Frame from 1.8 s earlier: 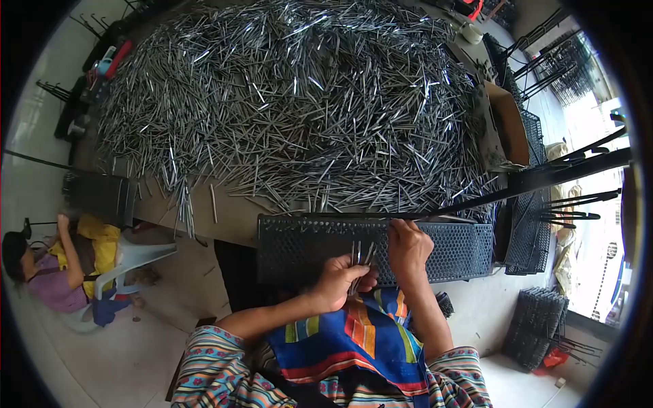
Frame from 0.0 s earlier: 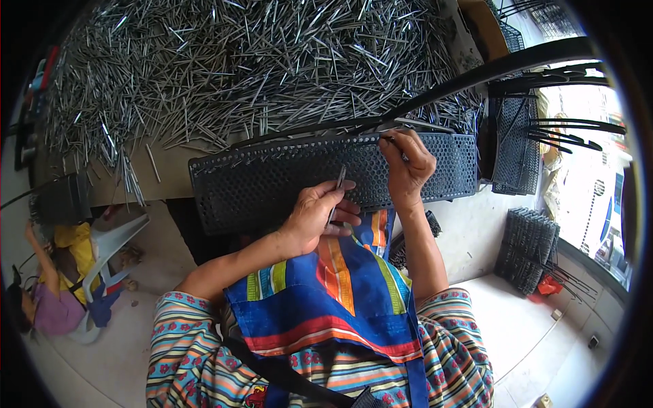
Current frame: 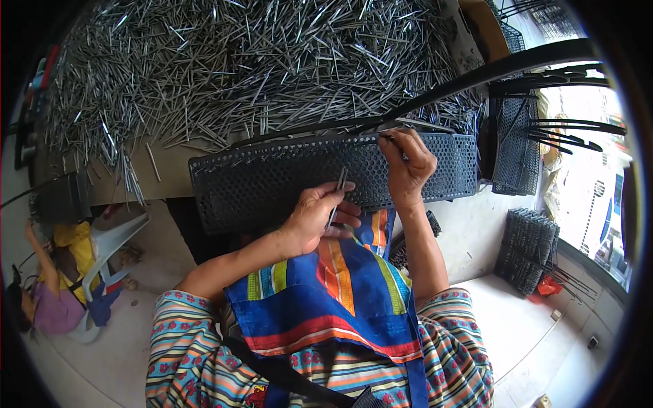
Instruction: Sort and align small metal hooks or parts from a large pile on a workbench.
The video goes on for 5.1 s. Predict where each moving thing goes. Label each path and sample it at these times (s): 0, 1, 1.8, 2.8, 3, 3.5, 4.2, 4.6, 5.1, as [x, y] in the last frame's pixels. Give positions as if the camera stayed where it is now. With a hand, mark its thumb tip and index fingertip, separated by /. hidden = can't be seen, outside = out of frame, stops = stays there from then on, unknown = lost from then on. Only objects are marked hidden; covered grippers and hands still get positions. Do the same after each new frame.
small bunch of thin metal strips: [338, 194] [350, 200] hidden hidden hidden hidden hidden hidden hidden
left hand: [344, 195]/[354, 194] [351, 193]/[368, 200] [345, 190]/[352, 188] [355, 193]/[360, 189] [355, 191]/[359, 187] [356, 191]/[361, 186] [192, 116]/[194, 106] [185, 146]/[178, 137] [185, 156]/[179, 147]
right hand: [385, 143]/[387, 136] [352, 181]/[358, 187] [401, 149]/[403, 145] [390, 148]/[392, 140] [391, 144]/[393, 136] [395, 143]/[397, 136] [228, 71]/[234, 63] outside outside

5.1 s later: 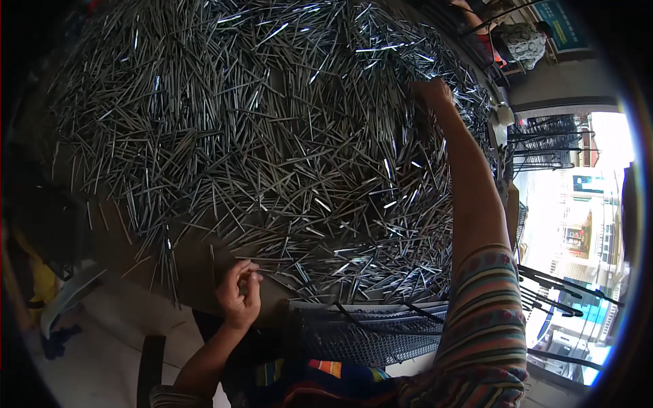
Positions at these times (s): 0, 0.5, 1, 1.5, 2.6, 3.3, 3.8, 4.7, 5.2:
large bundle of thin metal strips: hidden [410, 85] [401, 75] [418, 112] [211, 242] [249, 211] [261, 251] [305, 235] [301, 288]
left hand: [246, 277]/[241, 263] [253, 276]/[248, 262] [251, 274]/[245, 261] [249, 270]/[243, 257] [243, 252]/[210, 214] [245, 266]/[223, 237] [276, 259]/[294, 242] [354, 283]/[332, 249] [323, 295]/[324, 273]
right hand: [406, 83]/[418, 86] [407, 80]/[412, 80] [401, 84]/[410, 86] [418, 96]/[423, 93] [203, 255]/[200, 210] [268, 244]/[261, 224] [283, 286]/[267, 273] [342, 214]/[314, 207] [356, 264]/[326, 273]

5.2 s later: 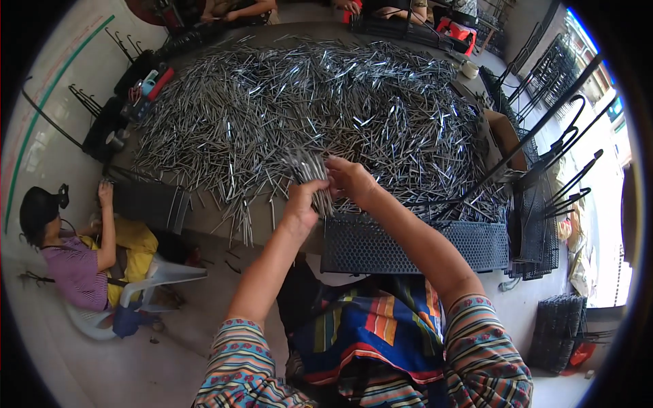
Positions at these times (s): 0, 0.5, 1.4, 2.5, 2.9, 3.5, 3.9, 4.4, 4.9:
large bundle of thin metal strips: [310, 177] [374, 287] [374, 284] [329, 269] [328, 270] [326, 269] [329, 266] stops
left hand: [323, 180]/[322, 169] [382, 299]/[392, 280] [382, 299]/[388, 284] [345, 280]/[345, 275] [343, 280]/[342, 272] [342, 278]/[342, 270] [343, 277]/[343, 269] stops
right hand: [333, 155]/[322, 168] [360, 254]/[349, 262] [391, 275]/[392, 282] [351, 219]/[349, 215] [334, 219]/[334, 212] [360, 218]/[359, 217] [354, 217]/[354, 213] [349, 219]/[347, 213] [346, 225]/[342, 218]

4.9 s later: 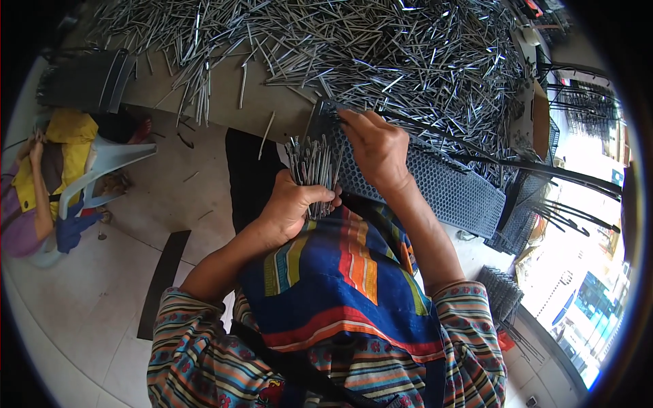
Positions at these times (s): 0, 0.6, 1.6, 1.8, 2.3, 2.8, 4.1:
large bundle of thin metal strips: [314, 172] [322, 180] [323, 175] [324, 175] [321, 181] [332, 204] [334, 179]
single thin metal strip: [338, 171] [349, 186] hidden hidden hidden hidden hidden
single thin metal strip: hidden hidden [349, 168] [348, 170] [365, 172] hidden hidden
left hand: [332, 195]/[334, 182] [336, 197]/[339, 187] [341, 192]/[339, 187] [343, 192]/[341, 184] [343, 199]/[344, 189] [342, 231]/[346, 223] [348, 198]/[350, 188]
right hand: [350, 126]/[348, 116] [355, 163]/[358, 166] [364, 120]/[368, 112] [363, 131]/[361, 121] [377, 155]/[377, 153] [400, 133]/[404, 130] [378, 135]/[378, 121]

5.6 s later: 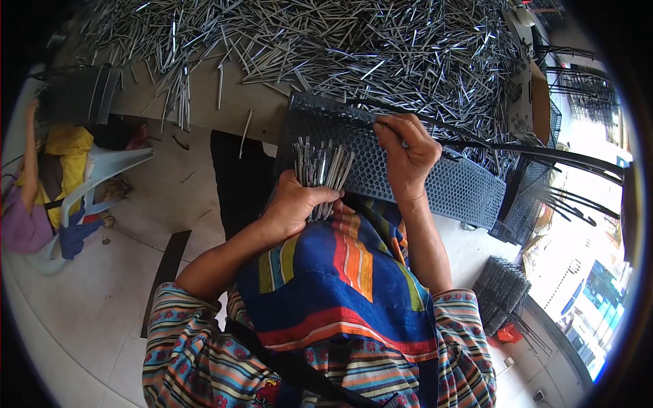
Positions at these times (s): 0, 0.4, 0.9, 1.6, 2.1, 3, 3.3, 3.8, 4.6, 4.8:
large bundle of thin metal strips: [321, 175] [319, 174] [322, 173] [320, 175] [328, 175] [328, 175] [331, 177] [334, 203] [330, 189] [328, 189]
single thin metal strip: hidden [344, 172] [347, 167] [387, 144] hidden hidden hidden hidden hidden hidden
single thin metal strip: hidden hidden hidden hidden hidden hidden hidden [357, 210] [356, 187] [355, 186]
left hand: [337, 193]/[337, 186] [338, 192]/[337, 183] [340, 188]/[340, 180] [341, 189]/[342, 183] [345, 192]/[346, 189] [343, 193]/[346, 186] [345, 194]/[348, 187] [340, 228]/[351, 216] [341, 212]/[347, 203] [340, 209]/[347, 202]
right hand: [382, 128]/[381, 119] [369, 121]/[369, 113] [359, 120]/[357, 109] [399, 140]/[398, 138] [381, 132]/[384, 123] [415, 141]/[417, 137] [414, 146]/[415, 141] [416, 153]/[415, 144] [405, 156]/[405, 148] [398, 149]/[398, 140]

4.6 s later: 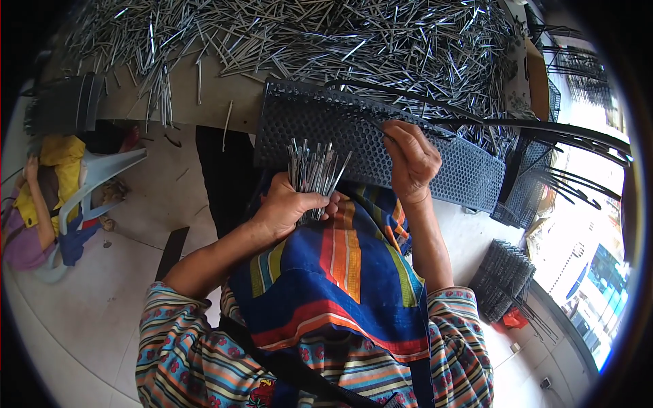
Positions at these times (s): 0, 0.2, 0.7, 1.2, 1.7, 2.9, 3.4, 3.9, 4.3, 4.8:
large bundle of thin metal strips: [314, 175] [312, 176] [306, 170] [303, 167] [304, 164] [261, 162] [263, 163] [263, 163] [260, 163] [269, 165]
single thin metal strip: [341, 172] [340, 171] [336, 163] [333, 160] [336, 159] hidden hidden hidden hidden hidden
left hand: [327, 200]/[333, 190] [326, 196]/[332, 189] [321, 190]/[328, 181] [319, 186]/[324, 173] [320, 185]/[327, 172] [281, 175]/[285, 171] [282, 176]/[285, 171] [282, 175]/[284, 172] [278, 175]/[283, 171] [288, 179]/[292, 169]
right hand: [391, 136]/[390, 128] [384, 130]/[383, 120] [380, 117]/[382, 109] [380, 115]/[383, 106] [365, 139]/[368, 129] [296, 85]/[294, 81] [293, 87]/[292, 81] [290, 94]/[287, 85] [296, 99]/[295, 91] [294, 143]/[295, 140]

